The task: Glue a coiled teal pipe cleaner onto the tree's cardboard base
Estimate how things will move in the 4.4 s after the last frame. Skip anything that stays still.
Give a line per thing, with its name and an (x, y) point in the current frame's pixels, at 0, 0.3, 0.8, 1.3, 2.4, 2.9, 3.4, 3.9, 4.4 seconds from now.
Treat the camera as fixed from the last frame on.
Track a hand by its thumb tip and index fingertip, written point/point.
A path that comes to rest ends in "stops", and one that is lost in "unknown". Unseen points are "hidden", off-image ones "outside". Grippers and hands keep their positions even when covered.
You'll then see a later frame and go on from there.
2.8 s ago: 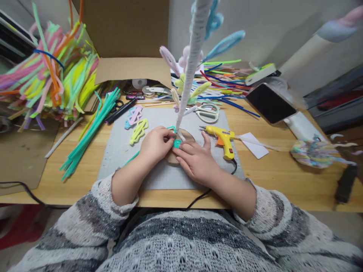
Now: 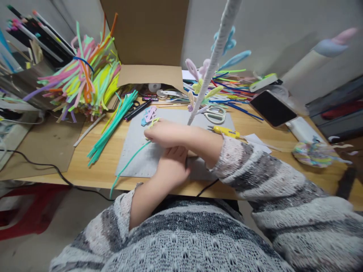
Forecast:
coiled teal pipe cleaner: (136, 153) (180, 146) (189, 140) (189, 140) (191, 140) (192, 141) (193, 142) (193, 143) (188, 149)
left hand: (193, 162)/(189, 150) (192, 163)/(190, 144) (188, 162)/(188, 144) (188, 160)/(188, 144) (186, 144)/(189, 147) (186, 143)/(193, 141) stops
right hand: (153, 139)/(152, 141) (178, 136)/(184, 141) (196, 135)/(192, 134) (199, 135)/(194, 135) (196, 141)/(192, 142) (199, 143)/(194, 146) (200, 154)/(195, 150) (197, 154)/(192, 152) (196, 153)/(193, 153)

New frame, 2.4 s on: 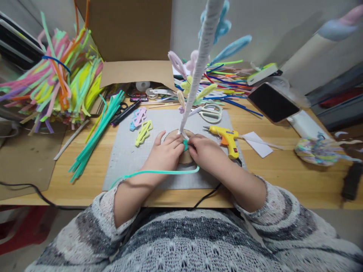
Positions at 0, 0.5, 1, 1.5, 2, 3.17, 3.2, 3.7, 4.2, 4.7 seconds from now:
coiled teal pipe cleaner: (185, 145) (187, 146) (187, 147) (187, 148) (182, 155) (189, 154) (189, 154) (186, 148) (183, 146) (183, 145)
left hand: (180, 150)/(184, 152) (180, 149)/(188, 145) (180, 150)/(189, 144) (180, 149)/(188, 144) (180, 150)/(189, 145) (185, 157)/(190, 145) (185, 157)/(189, 145) (180, 154)/(186, 148) (175, 161)/(185, 150) (179, 161)/(187, 150)
right hand: (190, 146)/(187, 146) (194, 148)/(189, 151) (196, 160)/(190, 155) (192, 161)/(187, 158) (192, 160)/(188, 159) (194, 155)/(185, 141) (193, 155)/(184, 141) stops

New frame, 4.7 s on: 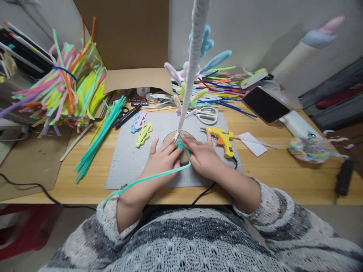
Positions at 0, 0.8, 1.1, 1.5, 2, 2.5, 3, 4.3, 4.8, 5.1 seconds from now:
yellow hot glue gun: (223, 138) (223, 138) (223, 138) (223, 138) (223, 138) (223, 138) (223, 138) (266, 125) (222, 141) (210, 148)
left hand: (178, 160)/(185, 150) (182, 158)/(186, 150) (183, 160)/(186, 149) (177, 159)/(183, 151) (167, 183)/(172, 170) (142, 170)/(150, 159) (176, 153)/(184, 144) (179, 159)/(187, 148) (172, 149)/(181, 139) (172, 152)/(181, 144)
right hand: (192, 154)/(180, 141) (193, 153)/(180, 139) (192, 154)/(180, 138) (191, 157)/(177, 144) (189, 156)/(177, 147) (188, 157)/(178, 147) (203, 154)/(185, 142) (258, 131)/(246, 140) (213, 148)/(212, 154) (202, 153)/(204, 155)

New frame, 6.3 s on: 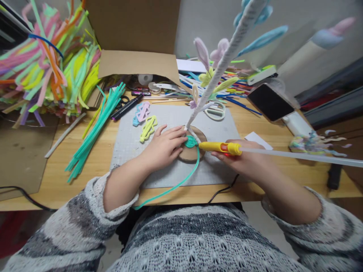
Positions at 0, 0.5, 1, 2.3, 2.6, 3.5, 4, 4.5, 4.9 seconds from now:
yellow hot glue gun: (222, 148) (220, 149) (218, 150) (212, 145) (211, 148) (206, 142) (209, 138) (206, 139) (209, 135)
right hand: (212, 153)/(220, 155) (212, 154)/(220, 157) (208, 156)/(216, 158) (203, 152)/(209, 153) (203, 154)/(210, 156) (199, 149)/(201, 145) (201, 145)/(202, 145) (198, 146)/(201, 143) (201, 141)/(204, 142)

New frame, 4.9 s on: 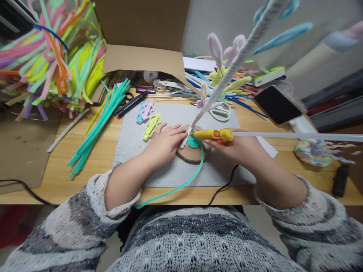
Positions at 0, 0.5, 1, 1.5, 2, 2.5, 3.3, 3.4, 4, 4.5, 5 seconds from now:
yellow hot glue gun: (214, 135) (217, 129) (214, 127) (217, 126) (220, 127) (224, 130) (253, 132) (254, 136) (249, 140) stops
left hand: (179, 141)/(191, 136) (179, 141)/(191, 136) (178, 141)/(191, 136) (179, 141)/(190, 136) (179, 142)/(189, 136) (179, 142)/(189, 136) (180, 140)/(187, 133) (185, 145)/(188, 137) (180, 178)/(191, 163) (181, 177)/(188, 166) (164, 159)/(176, 152)
right hand: (206, 142)/(208, 143) (209, 136)/(209, 137) (206, 134)/(208, 135) (209, 133)/(210, 134) (211, 134)/(213, 135) (214, 137)/(215, 138) (247, 133)/(243, 140) (250, 137)/(246, 142) (232, 141)/(227, 143) (205, 146)/(200, 148) (202, 149)/(199, 152)

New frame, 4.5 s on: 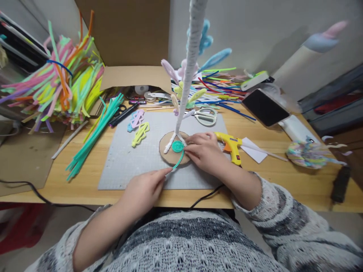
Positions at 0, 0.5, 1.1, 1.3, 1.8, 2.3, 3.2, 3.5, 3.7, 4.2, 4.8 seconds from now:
left hand: (162, 180)/(172, 170) (148, 163)/(161, 157) (137, 211)/(138, 203) (141, 191)/(146, 181) (134, 139)/(138, 137) (161, 162)/(165, 155) (170, 143)/(168, 146) (171, 142)/(170, 144) (172, 143)/(170, 144) (167, 152)/(172, 151) (166, 165)/(175, 152)
right hand: (186, 151)/(183, 153) (182, 154)/(181, 156) (180, 153)/(181, 157) (180, 153)/(181, 157) (179, 152)/(182, 156) (178, 152)/(181, 155) (178, 151)/(181, 155) (179, 151)/(178, 153) (183, 153)/(172, 150) (183, 155)/(173, 153) (184, 156)/(174, 154)

